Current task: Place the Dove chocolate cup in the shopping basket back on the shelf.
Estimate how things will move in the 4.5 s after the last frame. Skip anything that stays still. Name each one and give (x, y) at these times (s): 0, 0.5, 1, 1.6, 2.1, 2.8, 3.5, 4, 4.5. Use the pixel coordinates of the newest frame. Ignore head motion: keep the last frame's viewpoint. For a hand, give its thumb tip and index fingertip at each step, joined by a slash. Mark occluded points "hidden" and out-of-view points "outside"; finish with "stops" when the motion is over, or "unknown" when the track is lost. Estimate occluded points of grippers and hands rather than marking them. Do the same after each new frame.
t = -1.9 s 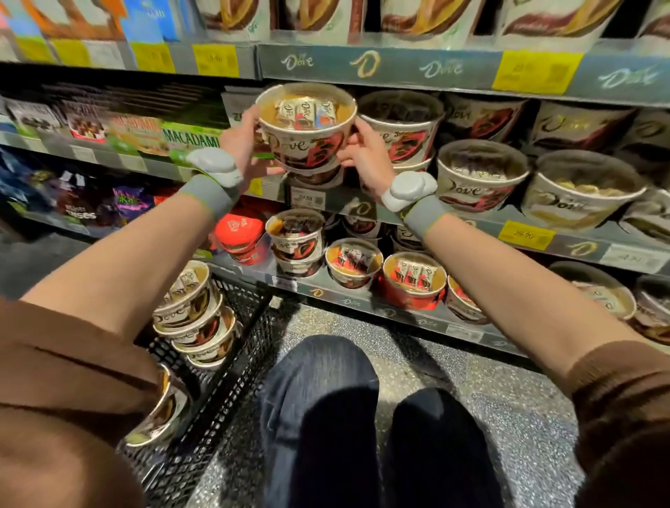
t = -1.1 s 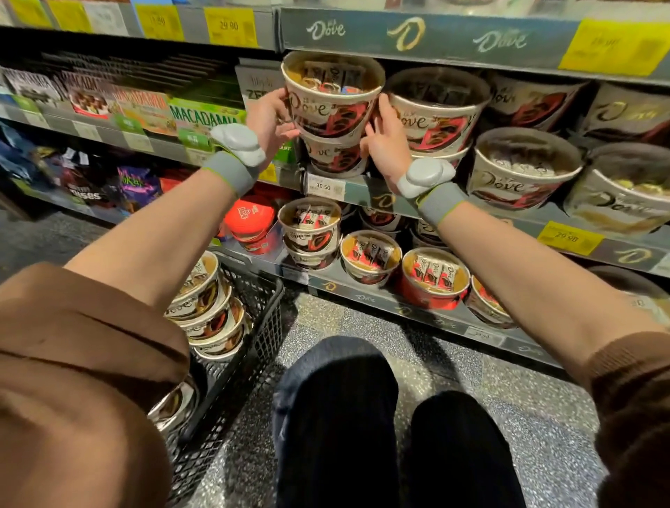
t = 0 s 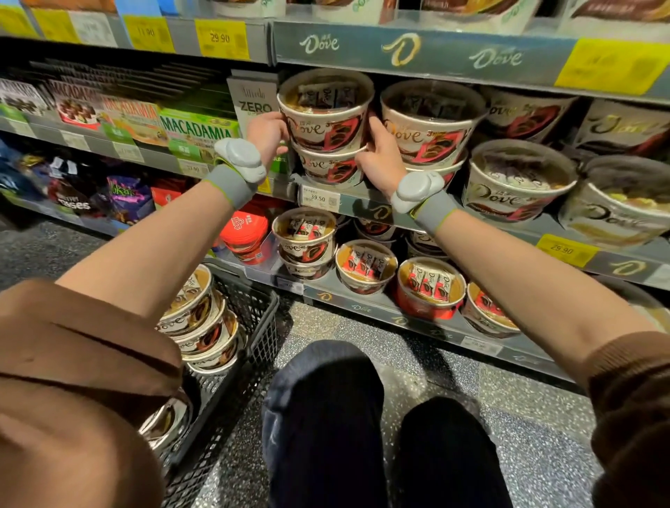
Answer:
left hand: (277, 144)/(290, 131) (319, 154)/(339, 147) (526, 113)/(565, 104) outside (647, 172)/outside outside unknown
right hand: (353, 158)/(364, 128) (458, 165)/(450, 174) outside outside outside outside outside outside outside

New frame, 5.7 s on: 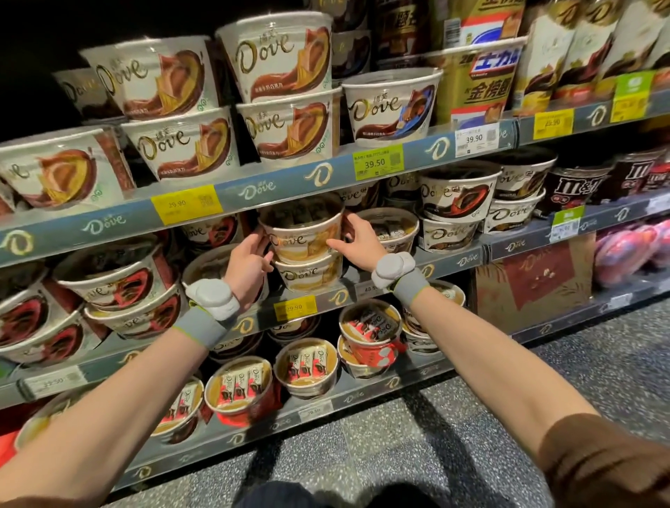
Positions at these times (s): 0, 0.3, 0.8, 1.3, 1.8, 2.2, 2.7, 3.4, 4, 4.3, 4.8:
white Dove cup with red-wrapped chocolates: (459, 190) (459, 190) (459, 190) (455, 188) (454, 210) (389, 277) (335, 312) (261, 353) (215, 348) (184, 317) (210, 330)
left hand: (262, 277)/(263, 233) (264, 268)/(264, 240) (317, 253)/(322, 248) (325, 246)/(332, 240) (329, 250)/(335, 244) (330, 260)/(337, 255) (288, 296)/(304, 294) (203, 338)/(230, 341) (141, 325)/(174, 331) (97, 299)/(134, 304) (127, 309)/(164, 316)
right hand: (324, 242)/(340, 221) (347, 239)/(349, 221) (475, 178)/(495, 214) (476, 171)/(480, 203) (498, 201)/(483, 214) (434, 252)/(416, 268) (375, 285)/(355, 293) (288, 313)/(281, 334) (242, 303)/(240, 325) (216, 282)/(220, 297) (248, 292)/(252, 314)

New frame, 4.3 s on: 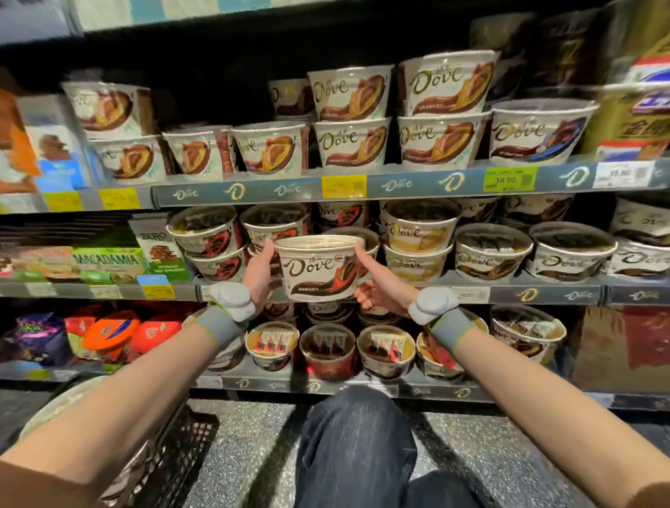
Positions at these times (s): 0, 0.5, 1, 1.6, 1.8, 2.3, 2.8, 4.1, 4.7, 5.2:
white Dove cup with red-wrapped chocolates: (318, 268) (333, 283) (327, 309) (306, 352) (289, 379) (274, 350) (274, 326) (266, 326) stops
red Dove cup: (442, 351) (442, 351) (442, 351) (442, 351) (442, 351) (442, 351) (442, 351) (442, 351) (442, 351) (453, 335)
left hand: (272, 239)/(286, 251) (288, 250)/(302, 264) (286, 277)/(295, 292) (263, 331)/(264, 335) (249, 360)/(265, 365) (244, 347)/(253, 344) (248, 322)/(251, 326) (244, 348)/(250, 349) (347, 346)/(357, 345) (345, 349)/(356, 347)
right hand: (352, 247)/(344, 262) (371, 260)/(363, 282) (360, 288)/(357, 301) (333, 330)/(329, 354) (313, 356)/(310, 376) (290, 377)/(298, 350) (286, 347)/(294, 327) (327, 345)/(321, 349) (453, 385)/(450, 388) (465, 330)/(476, 347)

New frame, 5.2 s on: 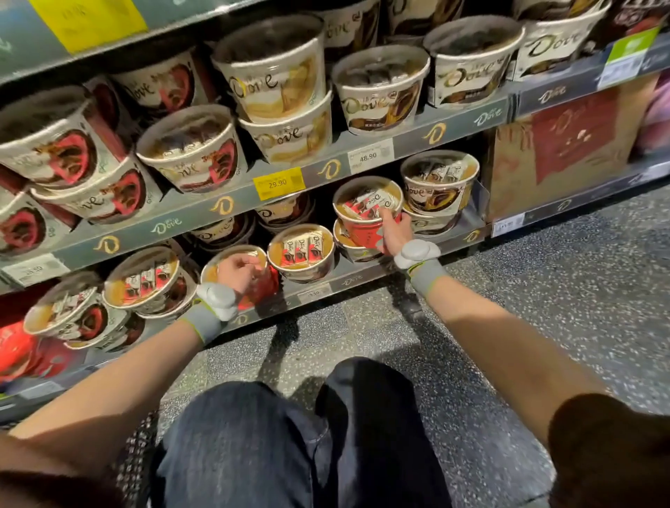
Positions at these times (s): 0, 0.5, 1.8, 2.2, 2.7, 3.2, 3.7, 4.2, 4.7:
red Dove cup: (368, 212) (328, 250) (217, 256) (219, 257) stops
white Dove cup with dark brown swirl: (438, 181) (438, 181) (438, 181) (438, 181) (438, 181) (438, 181) (438, 181) (437, 178) (435, 199)
left hand: (251, 273)/(262, 265) (251, 263)/(255, 261) (184, 285)/(177, 259) (189, 290)/(189, 263) (185, 285)/(188, 277) (255, 264)/(263, 265) (344, 232)/(351, 226) (352, 218)/(360, 214) (357, 218)/(360, 211)
right hand: (379, 200)/(396, 216) (354, 226)/(351, 239) (245, 223)/(257, 231) (253, 236)/(262, 235) (272, 239)/(274, 237) (375, 238)/(368, 244) (472, 184)/(474, 200) (460, 172)/(469, 185) (476, 188)/(461, 199)

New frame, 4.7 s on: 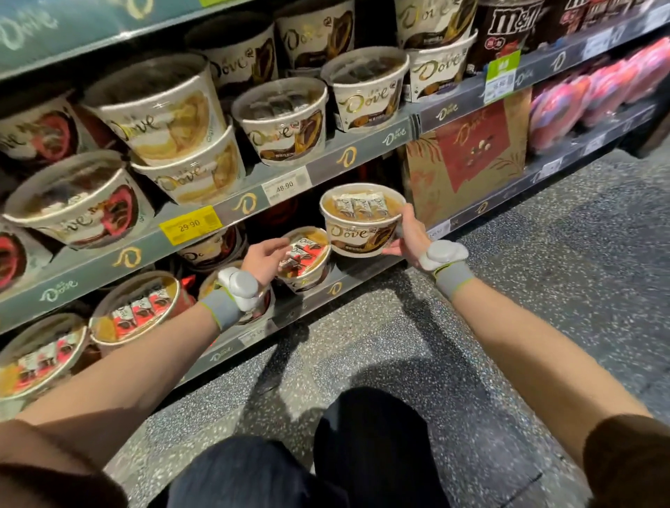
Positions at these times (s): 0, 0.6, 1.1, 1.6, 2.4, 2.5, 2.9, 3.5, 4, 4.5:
white Dove cup with dark brown swirl: (361, 219) (357, 212) (313, 100) (299, 72) (291, 57) (290, 60) (275, 69) (272, 70) (280, 80) (280, 80)
left hand: (284, 248)/(288, 241) (300, 208)/(305, 197) (248, 116)/(245, 81) (239, 108)/(243, 53) (248, 80)/(249, 73) (244, 81)/(249, 69) (235, 87)/(236, 85) (235, 93)/(238, 89) (198, 140)/(202, 122) (70, 355)/(75, 340)
right hand: (396, 204)/(386, 215) (404, 179)/(383, 199) (360, 32)/(340, 77) (337, 19)/(349, 32) (324, 2)/(330, 27) (321, 1)/(327, 33) (294, 10)/(313, 65) (308, 35)/(317, 75) (331, 122)/(325, 131) (193, 276)/(193, 284)

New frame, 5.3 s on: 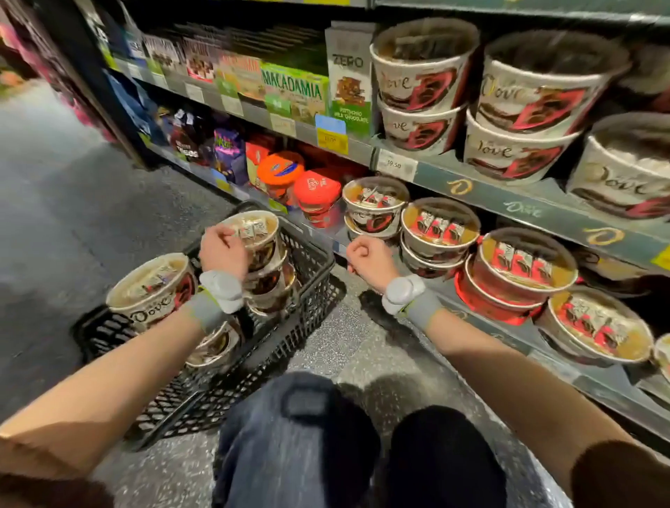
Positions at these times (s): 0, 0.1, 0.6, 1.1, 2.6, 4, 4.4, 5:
white Dove cup with brown and gold swirl: (253, 237) (253, 237) (253, 237) (249, 235) (558, 330) (536, 386) (563, 396) outside
left hand: (232, 236)/(231, 234) (214, 246)/(212, 252) (199, 257)/(199, 264) (215, 243)/(224, 247) (520, 291)/(515, 291) (507, 344)/(507, 337) (542, 351)/(539, 347) outside/(654, 298)
right hand: (357, 256)/(351, 260) (326, 243)/(318, 247) (277, 224)/(277, 226) (273, 218)/(279, 221) (625, 358)/(629, 348) (600, 413)/(598, 404) (635, 424)/(627, 411) outside

